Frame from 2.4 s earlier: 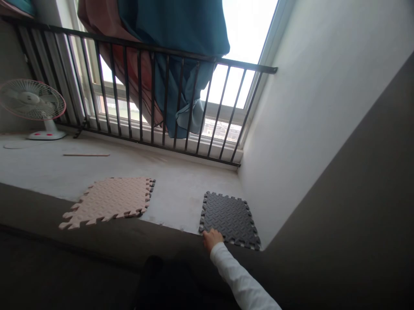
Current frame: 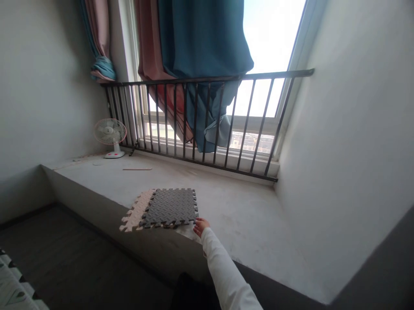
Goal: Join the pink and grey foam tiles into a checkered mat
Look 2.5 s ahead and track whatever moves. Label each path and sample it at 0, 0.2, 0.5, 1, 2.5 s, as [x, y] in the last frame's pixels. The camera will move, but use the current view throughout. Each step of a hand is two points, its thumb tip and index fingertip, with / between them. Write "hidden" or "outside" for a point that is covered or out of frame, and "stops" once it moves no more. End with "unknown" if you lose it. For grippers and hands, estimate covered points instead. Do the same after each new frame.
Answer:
grey foam tile: [171, 208] [171, 206] [203, 209] [254, 242] [265, 249]
right hand: [194, 219]/[194, 219] [194, 211]/[193, 213] [237, 215]/[238, 215] [297, 302]/[293, 283] [307, 288]/[301, 285]

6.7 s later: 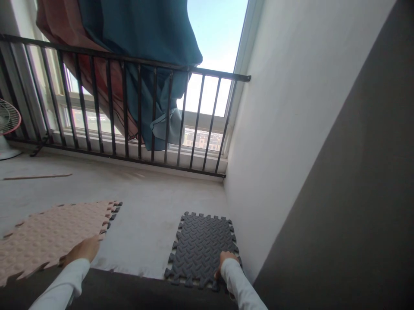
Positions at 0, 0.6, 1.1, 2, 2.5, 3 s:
pink foam tile: [55, 234] [143, 256] [128, 255] [145, 239] stops
left hand: [97, 237]/[98, 243] [182, 279]/[186, 281] [159, 287]/[165, 262] [169, 262]/[178, 251] [167, 264]/[176, 253] [166, 276]/[173, 255]

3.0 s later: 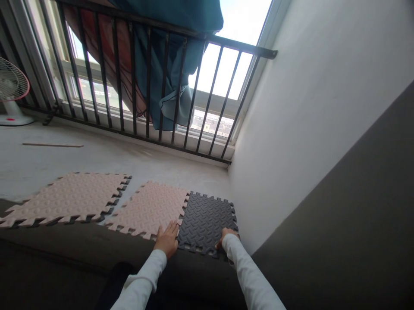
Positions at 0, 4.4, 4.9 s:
pink foam tile: [72, 197] [143, 180] [210, 190]
right hand: [218, 251]/[223, 234] [168, 189]/[169, 183] [214, 211]/[216, 206]

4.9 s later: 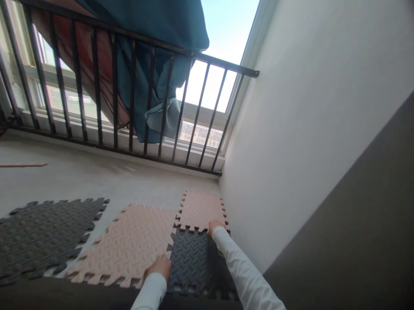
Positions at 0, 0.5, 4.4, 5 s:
pink foam tile: [202, 211] [202, 207] [203, 201] [203, 201]
right hand: [208, 234]/[210, 226] [197, 224]/[202, 218] [178, 220]/[183, 212] [203, 242]/[205, 219]

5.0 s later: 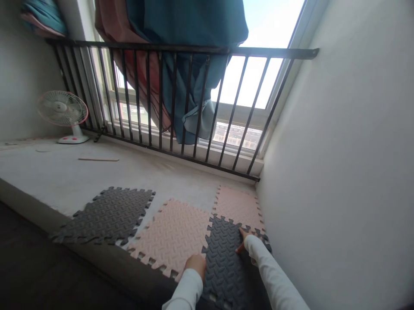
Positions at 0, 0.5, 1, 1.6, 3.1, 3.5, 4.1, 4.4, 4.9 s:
grey foam tile: [111, 214] [112, 214] [112, 213] [176, 186] [197, 192] [196, 188] [195, 192] stops
left hand: [203, 273]/[205, 267] [129, 236]/[128, 236] [125, 228]/[122, 234] [193, 194]/[192, 191] [212, 209]/[217, 211] [217, 201]/[218, 204] [211, 210]/[216, 209] stops
right hand: [239, 254]/[241, 228] [238, 252]/[238, 229] [237, 253]/[238, 227] [232, 245]/[238, 228] [235, 254]/[239, 225] unknown

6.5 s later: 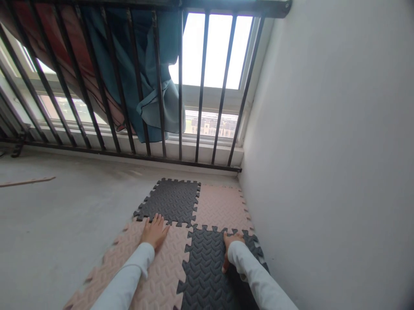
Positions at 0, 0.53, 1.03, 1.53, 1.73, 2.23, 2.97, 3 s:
left hand: [168, 227]/[163, 218] [158, 226]/[152, 217] [150, 225]/[143, 217] [158, 244]/[152, 226] [158, 245]/[153, 226] unknown

